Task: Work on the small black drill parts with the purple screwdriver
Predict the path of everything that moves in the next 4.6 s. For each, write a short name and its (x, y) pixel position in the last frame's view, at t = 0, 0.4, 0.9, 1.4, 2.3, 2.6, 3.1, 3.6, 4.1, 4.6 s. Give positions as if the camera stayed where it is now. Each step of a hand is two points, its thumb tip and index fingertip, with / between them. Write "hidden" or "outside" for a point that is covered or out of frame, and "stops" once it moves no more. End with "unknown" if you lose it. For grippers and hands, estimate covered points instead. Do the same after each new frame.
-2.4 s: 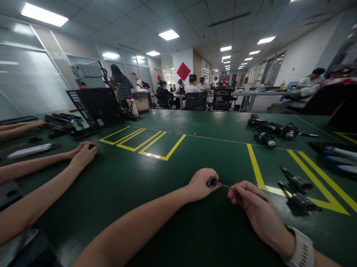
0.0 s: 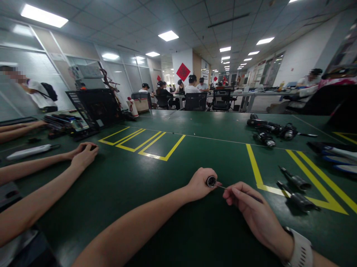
purple screwdriver: (240, 194) (239, 196) (239, 192) (237, 195) (240, 197) (241, 200) (240, 192) (241, 196) (241, 198) (237, 201)
black drill part with silver rim: (210, 181) (212, 183) (210, 179) (211, 180) (213, 184) (214, 186) (211, 181) (209, 177) (208, 176) (206, 174)
left hand: (221, 186)/(214, 185) (221, 185)/(215, 185) (221, 184)/(213, 183) (221, 185)/(214, 184) (221, 188)/(215, 186) (222, 193)/(217, 188) (223, 188)/(215, 185) (223, 184)/(214, 181) (223, 182)/(214, 179) (222, 179)/(213, 177)
right hand: (232, 187)/(228, 193) (230, 189)/(227, 197) (234, 185)/(231, 190) (229, 191)/(224, 195) (230, 192)/(225, 198) (231, 190)/(230, 202) (235, 180)/(230, 188) (233, 192)/(230, 196) (234, 194)/(229, 197) (230, 200)/(224, 200)

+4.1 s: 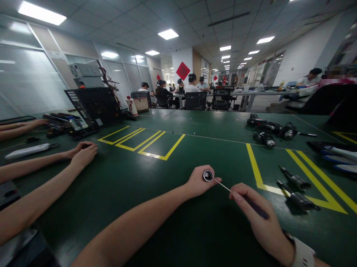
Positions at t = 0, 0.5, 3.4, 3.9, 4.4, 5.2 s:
black drill part with silver rim: (208, 176) (206, 174) hidden (210, 201) (206, 187) (200, 181)
left hand: (223, 181)/(213, 179) (222, 179)/(213, 176) (218, 225)/(229, 222) (206, 204)/(216, 198) (206, 196)/(208, 184) (203, 191)/(200, 176)
right hand: (234, 194)/(229, 197) (230, 200)/(224, 200) unknown

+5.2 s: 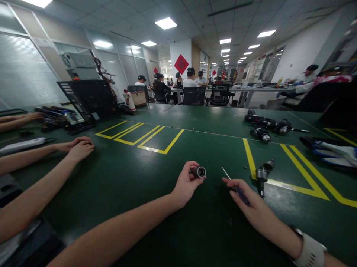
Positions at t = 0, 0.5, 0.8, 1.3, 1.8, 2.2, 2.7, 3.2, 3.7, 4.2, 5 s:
purple screwdriver: (236, 187) (253, 192) (253, 207) (254, 208) (242, 207) (236, 213) (235, 217) (261, 215) (254, 212) (249, 199) (234, 217)
black drill part with silver rim: (200, 172) (202, 176) (205, 177) (203, 176) (207, 182) (208, 186) stops
left hand: (202, 181)/(200, 167) (205, 185)/(205, 169) (206, 186)/(207, 172) (205, 184)/(207, 170) (209, 189)/(211, 175) (211, 190)/(213, 180) (211, 188)/(213, 180) (210, 189)/(213, 181) (210, 189)/(213, 181) (209, 192)/(214, 178) (210, 190)/(214, 182)
right hand: (232, 190)/(228, 187) (241, 183)/(236, 192) (243, 191)/(246, 211) (240, 193)/(245, 212) (238, 210)/(231, 205) (229, 215)/(221, 208) (228, 219)/(219, 211) (244, 204)/(247, 222) (241, 196)/(249, 220) (247, 190)/(244, 203) (226, 220)/(216, 213)

